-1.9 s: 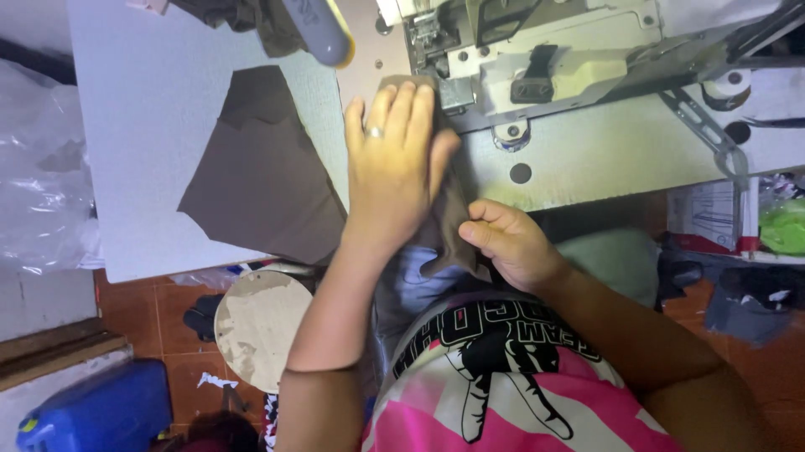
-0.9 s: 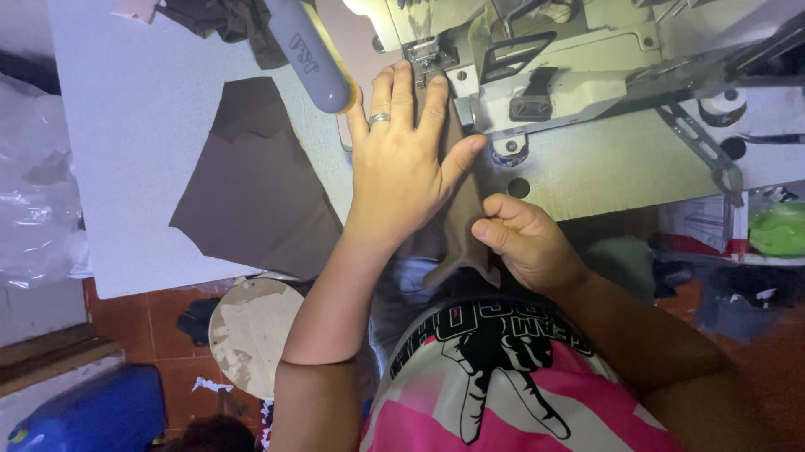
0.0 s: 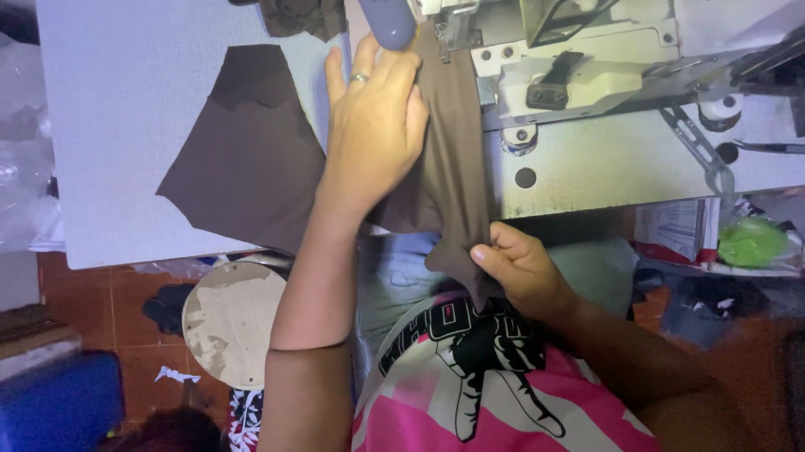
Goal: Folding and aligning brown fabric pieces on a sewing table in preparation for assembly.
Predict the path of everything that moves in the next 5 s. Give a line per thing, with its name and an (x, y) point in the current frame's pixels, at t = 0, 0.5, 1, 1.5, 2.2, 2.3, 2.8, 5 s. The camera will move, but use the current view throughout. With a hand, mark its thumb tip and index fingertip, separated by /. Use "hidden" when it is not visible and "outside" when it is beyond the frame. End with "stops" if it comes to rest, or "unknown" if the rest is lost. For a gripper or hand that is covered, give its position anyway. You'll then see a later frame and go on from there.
brown fabric garment piece: (445, 144) (414, 123) (408, 103) (412, 111) (407, 122) (407, 122) (421, 118) hidden
left hand: (408, 94)/(416, 75) (330, 18)/(340, 4) (445, 215)/(451, 180) (450, 227)/(453, 199) (440, 242)/(449, 231) (441, 245)/(447, 233) (422, 137)/(399, 110) unknown
right hand: (474, 251)/(476, 260) (451, 182)/(449, 183) (457, 215)/(455, 223) (462, 225)/(476, 244) (449, 227)/(453, 238) (450, 229)/(459, 210) (465, 262)/(452, 254) (545, 189)/(537, 179)

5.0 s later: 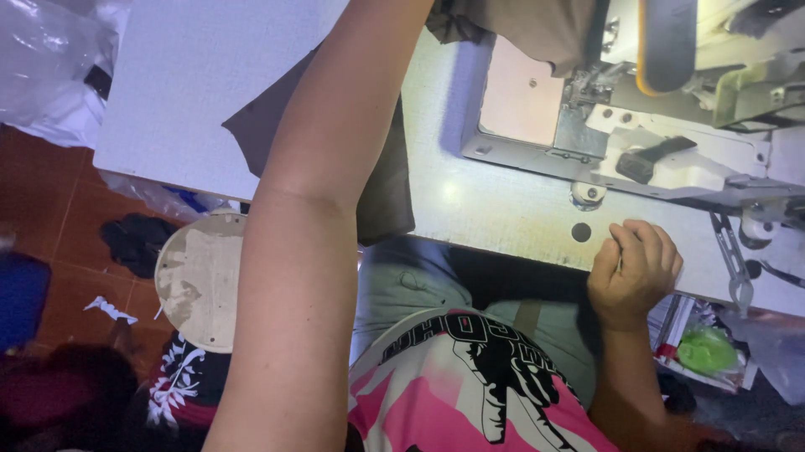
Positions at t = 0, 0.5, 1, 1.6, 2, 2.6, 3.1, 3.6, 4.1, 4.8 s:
dark brown cut fabric panel: (381, 169) (381, 169) (381, 169) (389, 130) (372, 136) (369, 131) (367, 148) (381, 131) (424, 192) (649, 204)
right hand: (616, 242)/(610, 231) (614, 244)/(610, 234) (617, 238)/(614, 232) (617, 246)/(615, 238) (619, 245)/(614, 239) (614, 247)/(612, 239) (417, 258)/(415, 225) (392, 245)/(391, 207) (388, 189)/(386, 183) (731, 207)/(719, 197)

